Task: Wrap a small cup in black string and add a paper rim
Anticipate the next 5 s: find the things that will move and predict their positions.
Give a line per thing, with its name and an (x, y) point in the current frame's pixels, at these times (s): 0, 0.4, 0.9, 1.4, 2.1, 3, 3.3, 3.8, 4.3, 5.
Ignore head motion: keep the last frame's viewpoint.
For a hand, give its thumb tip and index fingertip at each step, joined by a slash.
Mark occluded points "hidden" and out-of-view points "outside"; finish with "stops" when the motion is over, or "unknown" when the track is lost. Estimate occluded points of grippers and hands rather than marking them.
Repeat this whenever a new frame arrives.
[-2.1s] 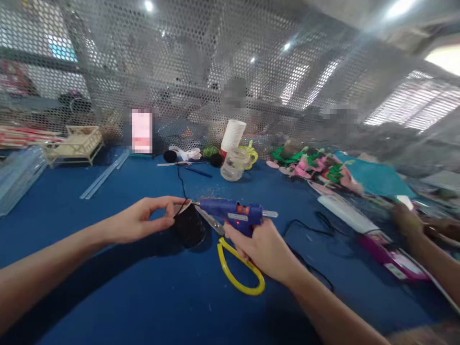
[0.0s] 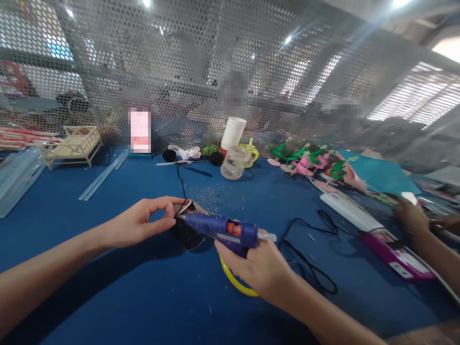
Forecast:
small cup wrapped in black string: (190, 226) (190, 225) (189, 227) (188, 244) (188, 256) (188, 261) (189, 261) (187, 256) (186, 253) (188, 252)
blue hot glue gun: (226, 230) (234, 217) (235, 200) (236, 203) (247, 212) stops
black string with yarn ball: (181, 178) (181, 178) (181, 178) (181, 178) (186, 181) (190, 187) (189, 189) (188, 190) (184, 190) (184, 191)
left hand: (178, 218)/(167, 225) (178, 219)/(167, 227) (178, 220)/(169, 227) (178, 240)/(170, 244) (179, 242)/(172, 246) (179, 240)/(175, 251) (179, 243)/(176, 250) (176, 236)/(177, 236) (192, 241)/(188, 248) (192, 243)/(187, 246)
right hand: (216, 243)/(218, 246) (223, 231)/(232, 240) (226, 212)/(229, 221) (237, 199)/(243, 214) (192, 213)/(196, 226) (208, 229)/(214, 237) (209, 231)/(214, 236) (206, 232)/(211, 237) (203, 239)/(207, 245) (206, 241)/(211, 248)

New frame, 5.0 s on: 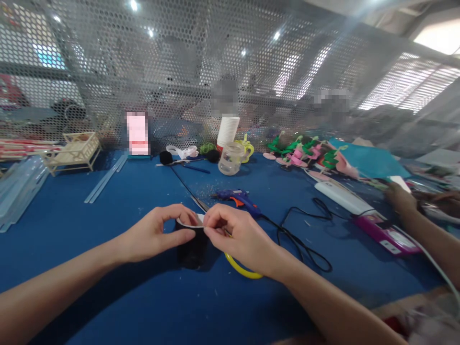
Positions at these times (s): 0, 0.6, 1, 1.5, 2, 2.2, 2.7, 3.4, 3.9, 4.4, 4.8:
small cup wrapped in black string: (192, 241) (190, 227) (189, 225) (187, 219) (185, 218) (184, 215) stops
blue hot glue gun: (239, 200) (239, 200) (239, 200) (236, 198) (237, 180) (230, 191) (233, 206) (232, 209) (232, 209) (232, 210) (230, 215)
black string with yarn ball: (185, 185) (187, 183) (174, 178) stops
left hand: (196, 232)/(191, 235) (187, 213)/(185, 220) (186, 212)/(183, 220) (185, 213)/(181, 218) (183, 215)/(178, 221) (183, 210)/(178, 218) stops
right hand: (208, 230)/(213, 235) (215, 219)/(213, 218) (220, 212)/(215, 206) (248, 211)/(250, 213) (235, 200)/(235, 199) (222, 215)/(220, 210) (222, 220)/(233, 236) (221, 220)/(231, 232) (222, 219)/(231, 229) (221, 221)/(229, 231) (220, 224)/(226, 231)

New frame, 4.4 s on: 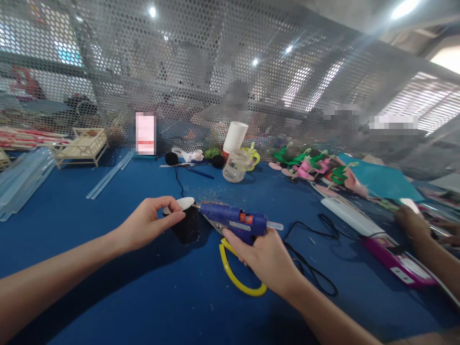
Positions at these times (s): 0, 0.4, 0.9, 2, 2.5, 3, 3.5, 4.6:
small cup wrapped in black string: (185, 219) (185, 219) (185, 220) (187, 241) (187, 244) (189, 251) (188, 253) (185, 246)
blue hot glue gun: (237, 220) (234, 225) (239, 217) (240, 204) (251, 209) stops
black string with yarn ball: (178, 180) (178, 180) (178, 180) (178, 180) (187, 188) stops
left hand: (186, 212)/(178, 221) (186, 212)/(178, 221) (186, 212)/(178, 220) (189, 223)/(183, 232) (189, 227)/(181, 237) (190, 233)/(183, 242) (190, 233)/(185, 242) (194, 234)/(186, 244)
right hand: (224, 231)/(231, 242) (222, 233)/(228, 241) (226, 228)/(233, 241) (236, 209)/(239, 211) (212, 230)/(216, 235) (213, 230)/(209, 229) (210, 233)/(206, 238) (202, 237)/(199, 244)

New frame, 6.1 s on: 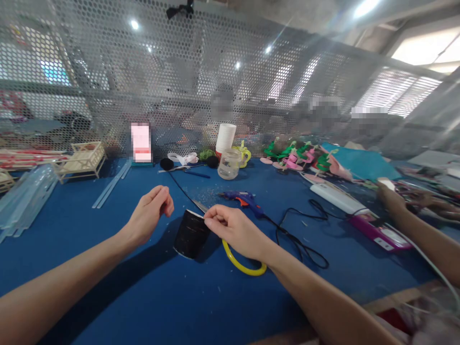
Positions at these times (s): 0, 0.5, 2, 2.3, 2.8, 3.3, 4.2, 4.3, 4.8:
small cup wrapped in black string: (191, 234) (194, 223) (195, 224) (196, 226) (196, 229) (194, 229) (169, 196) (166, 193) (162, 188)
scissors with red and yellow handles: (234, 243) (234, 243) (234, 243) (234, 243) (234, 243) (234, 243) (225, 230) (228, 230) (245, 212)
black string with yarn ball: (183, 190) (183, 188) (186, 186) (186, 186) (185, 182) (179, 171) (178, 159) stops
left hand: (170, 188)/(167, 206) (179, 195)/(173, 214) (208, 242)/(199, 209) (206, 246)/(198, 210) (202, 244)/(199, 209) (200, 244)/(198, 208) (174, 186)/(175, 190) (171, 183)/(172, 185) (156, 173)/(174, 182)
right hand: (206, 220)/(207, 227) (212, 210)/(213, 215) (205, 218)/(214, 231) (201, 225)/(213, 232) (197, 230)/(211, 236) (196, 225)/(208, 238) (239, 243)/(227, 216) (238, 242)/(227, 215) (233, 210)/(226, 214)

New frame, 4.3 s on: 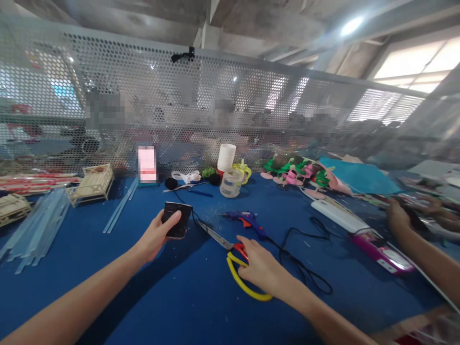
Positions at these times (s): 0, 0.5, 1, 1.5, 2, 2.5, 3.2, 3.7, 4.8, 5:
small cup wrapped in black string: (177, 220) (172, 215) (175, 215) (177, 217) (183, 227) (188, 235) (188, 231) (201, 245) (195, 227) (195, 227)
scissors with red and yellow handles: (235, 255) (252, 243) (239, 250) (234, 248) (232, 244) (233, 244) (238, 243) (244, 248) (240, 249) (239, 244)
white paper strip: (179, 188) (179, 188) (179, 188) (179, 188) (179, 188) (179, 188) (179, 188) (179, 188) (190, 183) (193, 181)
left hand: (181, 211)/(181, 211) (167, 200)/(183, 208) (167, 199)/(188, 210) (172, 202)/(190, 213) (183, 209)/(195, 221) (186, 216)/(201, 229) (189, 215)/(200, 225) (203, 268)/(205, 233) (191, 182)/(189, 179) (194, 182)/(192, 177)
right hand: (246, 267)/(234, 237) (240, 240)/(233, 240) (224, 266)/(225, 240) (221, 259)/(225, 241) (220, 254)/(224, 234) (219, 248)/(226, 232) (224, 247)/(226, 234) (239, 249)/(239, 236) (229, 237)/(229, 236) (230, 237)/(230, 237)

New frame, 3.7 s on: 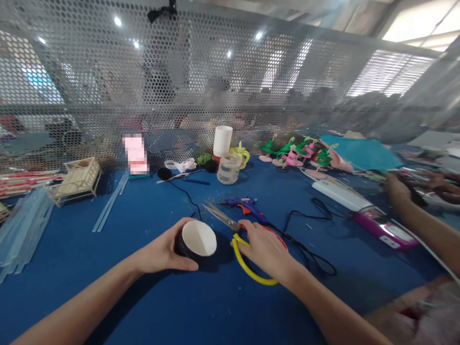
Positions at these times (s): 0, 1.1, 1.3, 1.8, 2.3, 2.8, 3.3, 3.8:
small cup wrapped in black string: (195, 242) (189, 222) (189, 222) (189, 222) (189, 222) (192, 224) (203, 221) (204, 223)
scissors with red and yellow handles: (243, 238) (238, 240) (237, 237) (246, 251) stops
white paper strip: (173, 178) (184, 172) (187, 170) (199, 146) (215, 265) (182, 281) stops
left hand: (199, 266)/(201, 226) (184, 172)/(181, 169) (187, 171)/(185, 166) (191, 153)/(190, 159) (208, 261)/(202, 272) (195, 242)/(194, 227) (212, 232)/(209, 212) (215, 240)/(206, 216)
right hand: (238, 239)/(238, 224) (227, 228)/(227, 227) (227, 228)/(227, 228) (231, 218)/(228, 217) (216, 275)/(217, 284) (212, 243)/(208, 225) (210, 224)/(216, 217) (253, 212)/(252, 208)

